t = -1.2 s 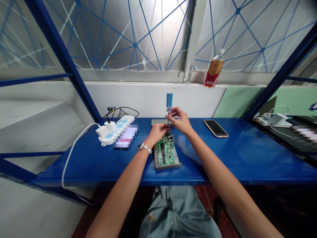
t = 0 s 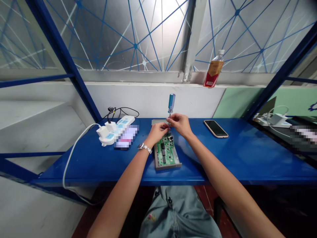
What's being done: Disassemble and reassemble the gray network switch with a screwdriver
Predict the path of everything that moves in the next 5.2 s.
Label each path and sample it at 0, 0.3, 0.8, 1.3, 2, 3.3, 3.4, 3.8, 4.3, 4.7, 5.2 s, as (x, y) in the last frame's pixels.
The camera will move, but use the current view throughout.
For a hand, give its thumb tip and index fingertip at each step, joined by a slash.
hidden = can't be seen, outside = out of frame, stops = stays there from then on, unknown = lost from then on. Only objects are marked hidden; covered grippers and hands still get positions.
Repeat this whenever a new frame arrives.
blue-handled screwdriver: (170, 111) (169, 111) (170, 112) (169, 111) (169, 110) (186, 108) (186, 109) (192, 109) (190, 112) (189, 112) (182, 112)
small silver screw: hidden hidden hidden hidden hidden (165, 127) (165, 127) (156, 127) hidden hidden hidden
left hand: (170, 129)/(169, 129) (169, 130)/(171, 129) (171, 130)/(170, 129) (170, 130)/(169, 130) (170, 128)/(169, 129) (166, 130)/(166, 129) (167, 129)/(166, 129) (155, 130)/(157, 129) (141, 136)/(144, 135) (144, 136)/(146, 135) (157, 137)/(158, 133)
right hand: (167, 119)/(168, 121) (166, 119)/(166, 120) (166, 119)/(167, 121) (165, 120)/(168, 119) (166, 120)/(168, 120) (181, 109)/(180, 112) (182, 110)/(180, 112) (187, 109)/(185, 111) (185, 112)/(184, 114) (184, 112)/(183, 115) (178, 114)/(176, 115)

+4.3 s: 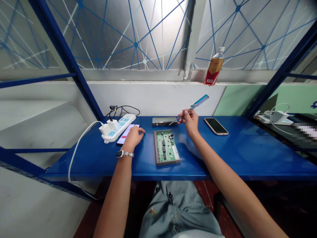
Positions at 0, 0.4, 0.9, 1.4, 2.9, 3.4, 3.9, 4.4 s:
blue-handled screwdriver: (190, 109) (189, 109) (182, 110) (167, 110) stops
gray switch base with green circuit board: (166, 147) (166, 147) (167, 147) (173, 150) stops
left hand: (142, 134)/(145, 132) (145, 133)/(147, 133) (158, 134)/(159, 130) (162, 135)/(163, 131) (166, 128)/(170, 127) stops
right hand: (185, 109)/(184, 111) (184, 110)/(183, 112) (178, 111)/(176, 113) (164, 115)/(163, 116) (162, 115)/(165, 115) (162, 109)/(168, 114) (163, 112)/(167, 115) (160, 110)/(167, 115)

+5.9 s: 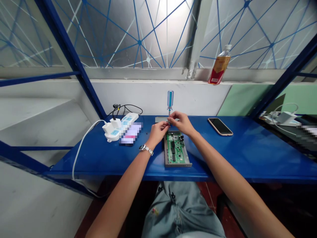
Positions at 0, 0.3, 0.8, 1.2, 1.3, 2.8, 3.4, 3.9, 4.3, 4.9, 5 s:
blue-handled screwdriver: (169, 109) (169, 109) (170, 109) (170, 109) (169, 109) (170, 109) (170, 109) (186, 107) (189, 111) stops
right hand: (168, 118)/(170, 120) (168, 119)/(168, 118) (168, 120)/(167, 120) (167, 119)/(170, 120) (167, 119)/(168, 121) (167, 119)/(165, 118) (167, 120)/(166, 119) (179, 110)/(178, 113) (184, 109)/(184, 113) stops

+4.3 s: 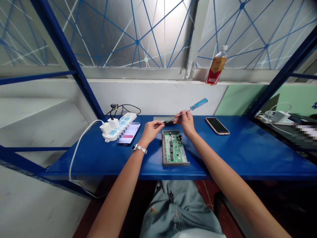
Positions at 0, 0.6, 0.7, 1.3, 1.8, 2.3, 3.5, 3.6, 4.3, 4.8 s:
blue-handled screwdriver: (187, 110) (187, 111) (188, 113) (197, 116) (198, 116) (201, 117) (205, 111) (194, 107) (176, 108) (175, 107)
left hand: (164, 125)/(164, 125) (165, 125)/(165, 125) (165, 125)/(164, 126) (148, 132)/(151, 132) (147, 133)/(149, 131) (154, 136)/(160, 133) (181, 130)/(181, 131) (173, 129)/(172, 130) (170, 129)/(170, 130) (175, 126)/(176, 126)
right hand: (182, 109)/(182, 113) (182, 110)/(182, 114) (182, 111)/(182, 115) (191, 114)/(191, 117) (191, 115)/(192, 118) (194, 116)/(195, 119) (198, 113)/(197, 113) (188, 112)/(187, 111) (172, 114)/(171, 112) (170, 115)/(170, 114)

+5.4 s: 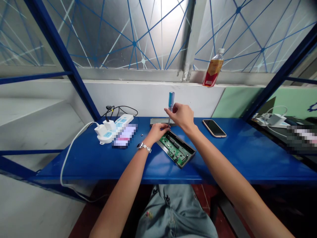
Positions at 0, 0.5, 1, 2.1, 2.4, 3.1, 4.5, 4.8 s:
left hand: (170, 129)/(171, 129) (170, 129)/(172, 129) (167, 137)/(166, 132) (170, 128)/(171, 128) stops
right hand: (165, 109)/(173, 113) (167, 110)/(173, 114) (168, 111)/(172, 115) (164, 112)/(170, 116) (163, 113)/(167, 115) (165, 112)/(167, 112) (167, 121)/(168, 117) (168, 121)/(170, 121)

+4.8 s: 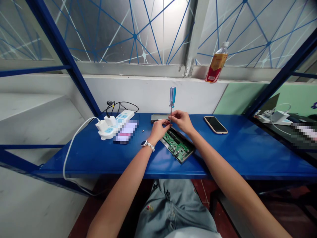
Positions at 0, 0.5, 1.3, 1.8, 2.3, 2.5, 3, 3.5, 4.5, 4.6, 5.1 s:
blue-handled screwdriver: (172, 106) (171, 106) (172, 106) (175, 106) (190, 109) (189, 110) (188, 111) (185, 113) stops
left hand: (171, 125)/(171, 124) (171, 124)/(171, 124) (170, 125)/(171, 123) (170, 125)/(171, 123) (166, 125)/(166, 124) (166, 123)/(165, 124) (165, 124)/(165, 124) (162, 125)/(162, 124) (143, 131)/(147, 132) stops
right hand: (169, 117)/(171, 117) (167, 116)/(171, 115) (169, 116)/(171, 117) (170, 115)/(170, 118) (185, 107)/(184, 111) (183, 108)/(184, 112) (181, 108)/(182, 113) (178, 111)/(179, 115) stops

